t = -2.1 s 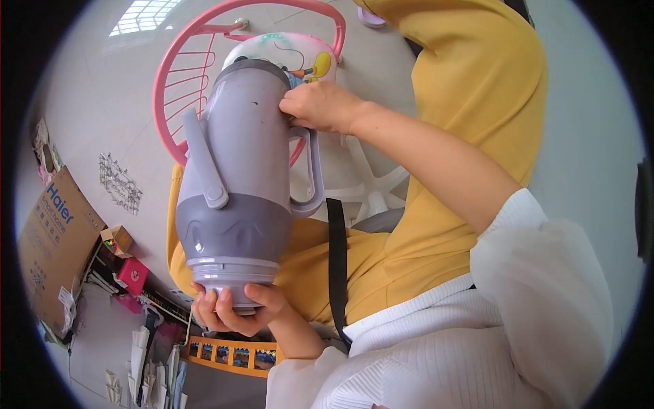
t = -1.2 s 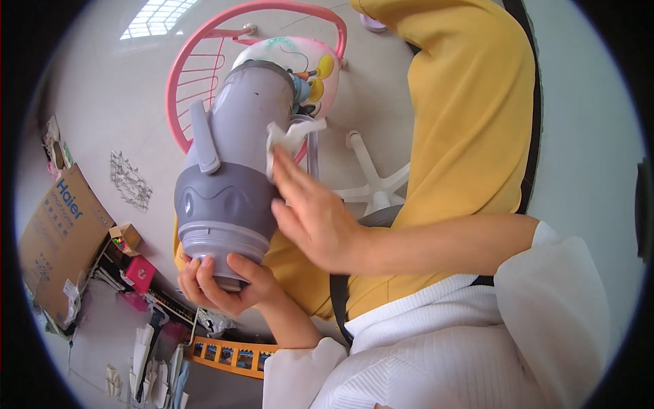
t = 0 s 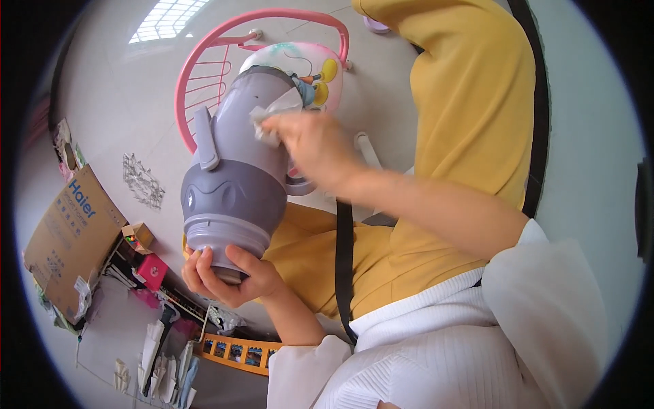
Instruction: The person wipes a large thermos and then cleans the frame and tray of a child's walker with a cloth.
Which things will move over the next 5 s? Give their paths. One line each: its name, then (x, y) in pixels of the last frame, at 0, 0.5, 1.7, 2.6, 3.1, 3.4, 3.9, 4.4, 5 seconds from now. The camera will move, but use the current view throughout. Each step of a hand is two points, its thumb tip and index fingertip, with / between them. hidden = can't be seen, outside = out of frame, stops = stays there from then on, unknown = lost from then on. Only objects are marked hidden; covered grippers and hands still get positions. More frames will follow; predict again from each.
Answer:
large purple-gray thermos: (241, 169) (246, 172) (249, 180) (247, 173) stops
white wiping cloth: (270, 119) (305, 126) (312, 147) (309, 162) (298, 174) (302, 177) (306, 154) (303, 155) (305, 159)
left hand: (223, 247)/(204, 250) (238, 256)/(217, 257) (261, 262)/(241, 266) (246, 257)/(225, 258) (235, 254)/(215, 257) (234, 254)/(214, 257) (246, 255)/(224, 257) stops
right hand: (284, 135)/(271, 118) (306, 126)/(302, 124) (335, 162)/(330, 168) (315, 147)/(313, 143) (306, 169)/(307, 161) (316, 176)/(307, 170) (308, 140)/(313, 139) (310, 178)/(312, 172) (309, 161)/(312, 157)

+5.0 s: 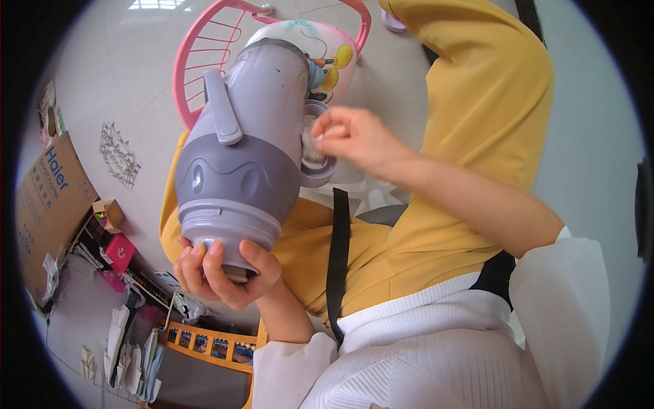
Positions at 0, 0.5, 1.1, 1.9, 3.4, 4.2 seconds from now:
large purple-gray thermos: (248, 146) (246, 141) (217, 93) (213, 89) (239, 90) (223, 123)
white wiping cloth: (312, 143) (308, 139) (281, 91) (311, 78) (326, 52) (287, 68)
left hand: (239, 241)/(213, 240) (231, 230)/(204, 230) (171, 87)/(149, 76) (165, 79)/(144, 71) (195, 146)/(138, 115) (123, 152)/(115, 168)
right hand: (316, 145)/(319, 142) (317, 143)/(316, 141) (306, 114)/(290, 103) (333, 96)/(323, 83) (329, 27)/(328, 26) (292, 53)/(292, 48)

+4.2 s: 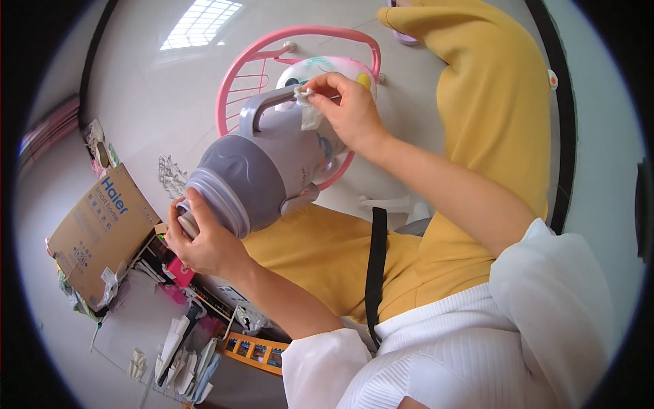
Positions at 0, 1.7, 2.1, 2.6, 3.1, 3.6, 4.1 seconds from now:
large purple-gray thermos: (264, 164) (236, 145) (238, 147) (242, 146) (244, 149) (247, 147) (250, 149)
white wiping cloth: (309, 109) (231, 100) (232, 102) (242, 102) (244, 98) (261, 95) (262, 95)
left hand: (186, 192)/(181, 202) (155, 153)/(156, 155) (160, 155)/(160, 157) (168, 160)/(165, 159) (172, 164)/(167, 162) (174, 162)/(169, 160) (179, 166)/(172, 165)
right hand: (310, 96)/(309, 92) (236, 92)/(235, 95) (238, 94)/(247, 90) (248, 98)/(250, 92) (246, 91)/(253, 92) (257, 76)/(259, 82) (260, 79)/(269, 77)

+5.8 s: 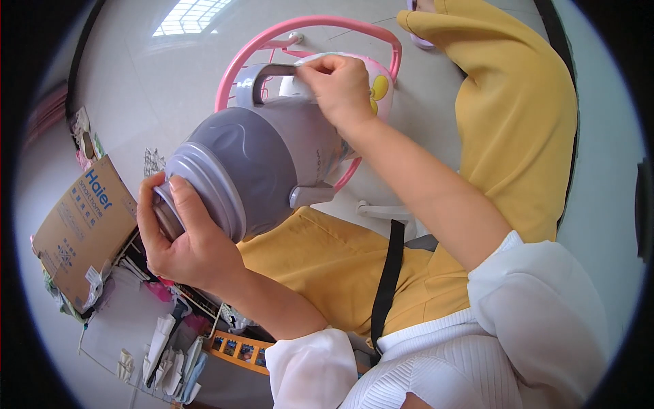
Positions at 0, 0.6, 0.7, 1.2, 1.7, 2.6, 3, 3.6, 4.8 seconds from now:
large purple-gray thermos: (266, 155) (267, 157) (268, 154) (268, 153) (273, 153) (289, 158) (282, 160) (271, 160) (268, 161)
white wiping cloth: (301, 86) (274, 92) (277, 86) (321, 83) (315, 86) (334, 91) (354, 83) (340, 87) (316, 90)
left hand: (171, 183)/(164, 177) (174, 183)/(167, 178) (173, 180)/(165, 176) (169, 178)/(163, 175) (173, 176)/(164, 175) (195, 204)/(183, 199) (185, 207)/(177, 202) (161, 208)/(162, 203) (170, 211)/(166, 204)
right hand: (303, 71)/(303, 75) (276, 77)/(275, 75) (284, 80)/(280, 71) (323, 74)/(320, 70) (321, 84)/(321, 85) (342, 89)/(329, 90) (367, 64)/(348, 71) (346, 78)/(352, 69) (315, 88)/(318, 83)

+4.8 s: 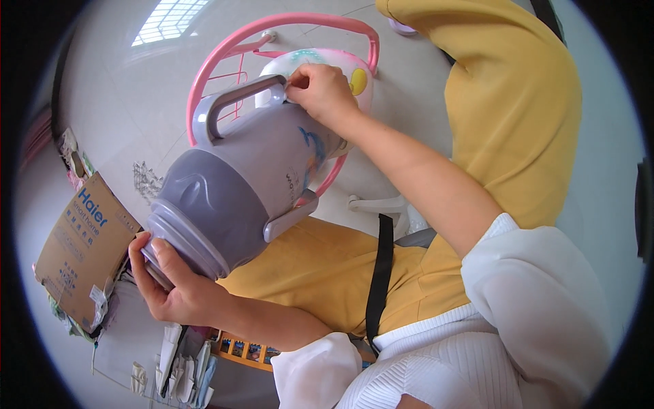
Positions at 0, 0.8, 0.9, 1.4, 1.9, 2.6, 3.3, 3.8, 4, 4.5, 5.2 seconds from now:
large purple-gray thermos: (241, 179) (241, 181) (240, 181) (247, 178) (254, 179) (247, 179) (251, 181) (249, 181) (252, 179) (260, 192) (282, 186)
white wiping cloth: (289, 92) (299, 98) (301, 100) (301, 84) (291, 87) (297, 90) (291, 90) (261, 93) (284, 96) (276, 120) (335, 141)
left hand: (152, 243)/(148, 235) (154, 244)/(151, 236) (154, 243)/(151, 235) (161, 231)/(155, 226) (172, 228)/(160, 223) (166, 223)/(155, 218) (170, 228)/(158, 223) (173, 231)/(161, 227) (178, 235)/(163, 230) (199, 252)/(179, 247) (224, 245)/(202, 240)
right hand: (288, 90)/(291, 84) (288, 102)/(291, 96) (292, 101)/(295, 96) (294, 91)/(304, 88) (287, 92)/(298, 82) (288, 85)/(294, 81) (293, 88)/(301, 77) (265, 124)/(250, 119) (296, 108)/(281, 103) (294, 126)/(281, 114) (330, 151)/(332, 143)

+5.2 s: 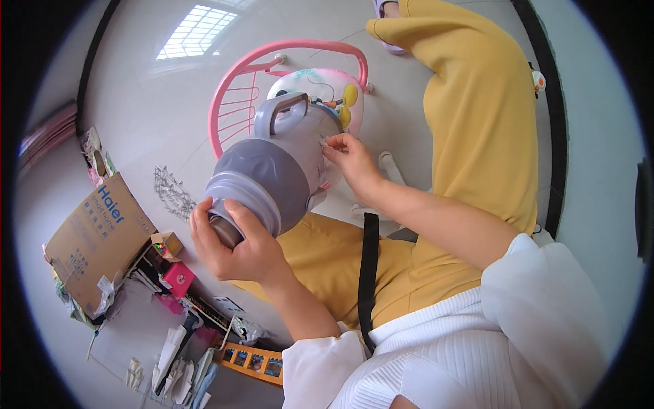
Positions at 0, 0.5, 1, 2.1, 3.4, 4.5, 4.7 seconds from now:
large purple-gray thermos: (272, 169) (273, 170) (279, 164) (275, 162) (255, 172) (269, 206) (278, 200)
white wiping cloth: (324, 146) (316, 142) (335, 139) (332, 117) (314, 76) (265, 169) (302, 109)
left hand: (224, 209)/(208, 204) (223, 208)/(207, 205) (223, 208)/(207, 205) (224, 215)/(204, 211) (232, 217)/(186, 208) (267, 275)/(247, 278) (280, 273)/(259, 273)
right hand: (320, 155)/(322, 148) (310, 146)/(313, 142) (332, 134)/(333, 133) (331, 123)/(324, 116) (324, 69)/(314, 62) (291, 183)/(273, 177) (312, 122)/(301, 118)

